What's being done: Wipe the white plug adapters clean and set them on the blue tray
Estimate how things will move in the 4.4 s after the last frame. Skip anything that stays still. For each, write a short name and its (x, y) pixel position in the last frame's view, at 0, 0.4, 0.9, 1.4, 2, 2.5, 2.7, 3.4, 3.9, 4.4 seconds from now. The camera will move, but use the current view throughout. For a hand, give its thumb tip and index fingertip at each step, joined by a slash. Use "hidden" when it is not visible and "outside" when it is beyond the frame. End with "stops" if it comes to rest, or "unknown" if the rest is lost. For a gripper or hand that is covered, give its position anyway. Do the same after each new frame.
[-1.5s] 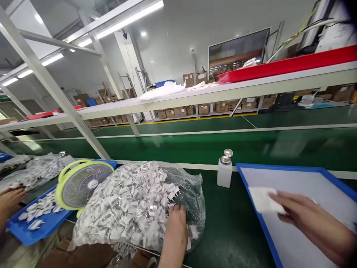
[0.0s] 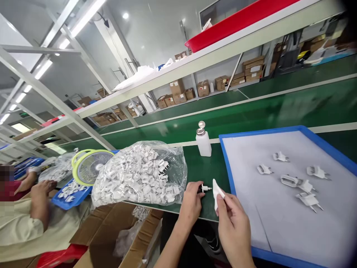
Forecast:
white wiping cloth: (217, 194) (204, 191) (203, 192) (201, 193) (206, 204) (204, 192) (198, 198) (199, 208) (195, 217) (194, 215)
white plug adapter: (203, 188) (200, 190) (196, 192) (194, 197) (190, 204) (192, 199) (193, 200) (188, 200) (186, 206) (189, 210)
left hand: (198, 194)/(205, 184) (195, 195)/(205, 191) (196, 196)/(206, 190) (195, 198)/(205, 193) (194, 199)/(205, 202) (192, 200)/(202, 197) (193, 201)/(204, 197) (194, 200)/(197, 202) (190, 206)/(197, 209) (195, 214)/(196, 214)
right hand: (219, 196)/(213, 191) (201, 202)/(196, 187) (205, 202)/(199, 188) (203, 202)/(197, 192) (200, 199)/(205, 199) (204, 201)/(202, 190) (200, 203)/(196, 200) (200, 203)/(196, 210) (199, 226)/(190, 211) (198, 229)/(183, 212)

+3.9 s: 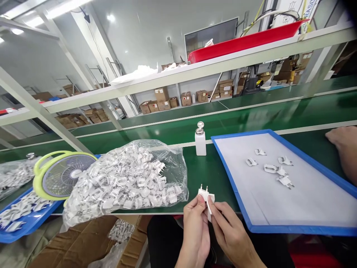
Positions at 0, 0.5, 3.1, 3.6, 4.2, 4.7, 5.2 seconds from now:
white wiping cloth: (210, 205) (213, 202) (240, 201) (216, 185) (212, 188) (212, 200) (209, 197)
white plug adapter: (203, 194) (208, 197) (271, 154) stops
white plug adapter: hidden hidden (201, 182) (208, 200) (207, 195) (205, 196) (206, 201)
left hand: (206, 194)/(209, 199) (212, 201)/(210, 204) (194, 184)/(196, 174) (206, 200)/(207, 187) (202, 199)/(210, 190) (199, 200)/(208, 194) (200, 207)/(207, 198)
right hand: (213, 215)/(207, 199) (217, 215)/(202, 200) (241, 203)/(234, 196) (219, 193)/(212, 183) (215, 194)/(206, 187) (212, 210)/(202, 198) (207, 190)/(212, 200)

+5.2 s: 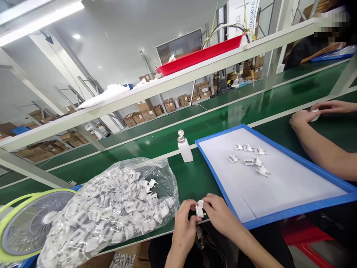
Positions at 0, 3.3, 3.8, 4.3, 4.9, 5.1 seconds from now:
white wiping cloth: (200, 207) hidden hidden (239, 218) (197, 203) (195, 202)
white plug adapter: (199, 211) hidden hidden (286, 161) stops
left hand: (193, 219)/(199, 208) (230, 172)/(227, 163) (162, 183)/(156, 179) (188, 204)/(195, 206) (188, 209)/(192, 198) (187, 209)/(194, 199)

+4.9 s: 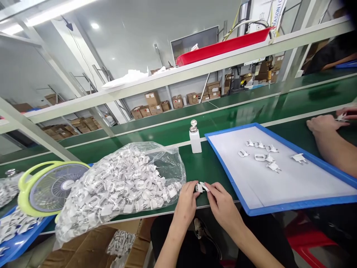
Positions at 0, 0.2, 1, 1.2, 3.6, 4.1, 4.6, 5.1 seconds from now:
white wiping cloth: (205, 187) (203, 186) (202, 190) (202, 191) hidden hidden (225, 183) (221, 179)
white plug adapter: (199, 188) (198, 188) (197, 190) (198, 192) (251, 149) stops
left hand: (195, 193)/(199, 183) (194, 193)/(201, 184) (193, 192)/(201, 185) (194, 194)/(204, 188) (263, 143)/(256, 138) (176, 170)/(176, 167) (173, 172)/(175, 173) (203, 187)/(207, 175)
right hand: (208, 191)/(202, 186) (204, 195)/(198, 189) (205, 197)/(198, 190) (199, 190)/(200, 193) unknown

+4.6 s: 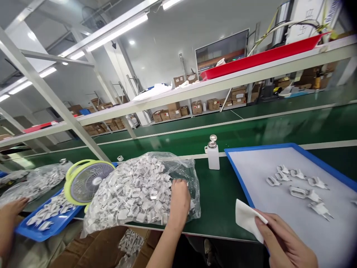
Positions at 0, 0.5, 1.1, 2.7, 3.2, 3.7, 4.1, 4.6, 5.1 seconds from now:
white wiping cloth: (249, 219) (242, 209) (228, 207) (186, 211) (177, 237) (218, 200) (281, 216) (283, 220) (285, 225)
white plug adapter: hidden (224, 209) (220, 208) hidden hidden hidden (228, 200) (228, 200) (221, 206)
left hand: (188, 187)/(189, 189) (219, 212)/(225, 199) (213, 213)/(227, 207) unknown
right hand: (255, 222)/(250, 214) (247, 226)/(238, 205) (230, 222)/(220, 206) (196, 211)/(188, 208) (185, 232)/(175, 232) (211, 198)/(212, 194) (289, 211)/(278, 208) unknown

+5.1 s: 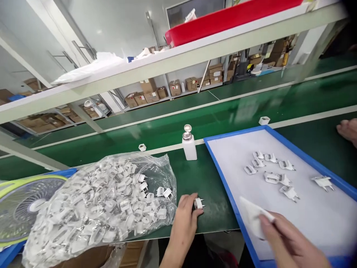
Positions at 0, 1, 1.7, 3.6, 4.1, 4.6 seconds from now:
white wiping cloth: (255, 217) (199, 195) (213, 214) hidden hidden (222, 209)
white plug adapter: (198, 203) (196, 202) (206, 197) hidden hidden (308, 198)
left hand: (196, 208)/(200, 194) (187, 205)/(202, 198) (215, 199)/(215, 200) (298, 193)/(299, 176) (165, 193)/(173, 191) (194, 200)/(202, 207)
right hand: (259, 223)/(256, 213) (204, 203)/(194, 204) (217, 226)/(211, 210) unknown

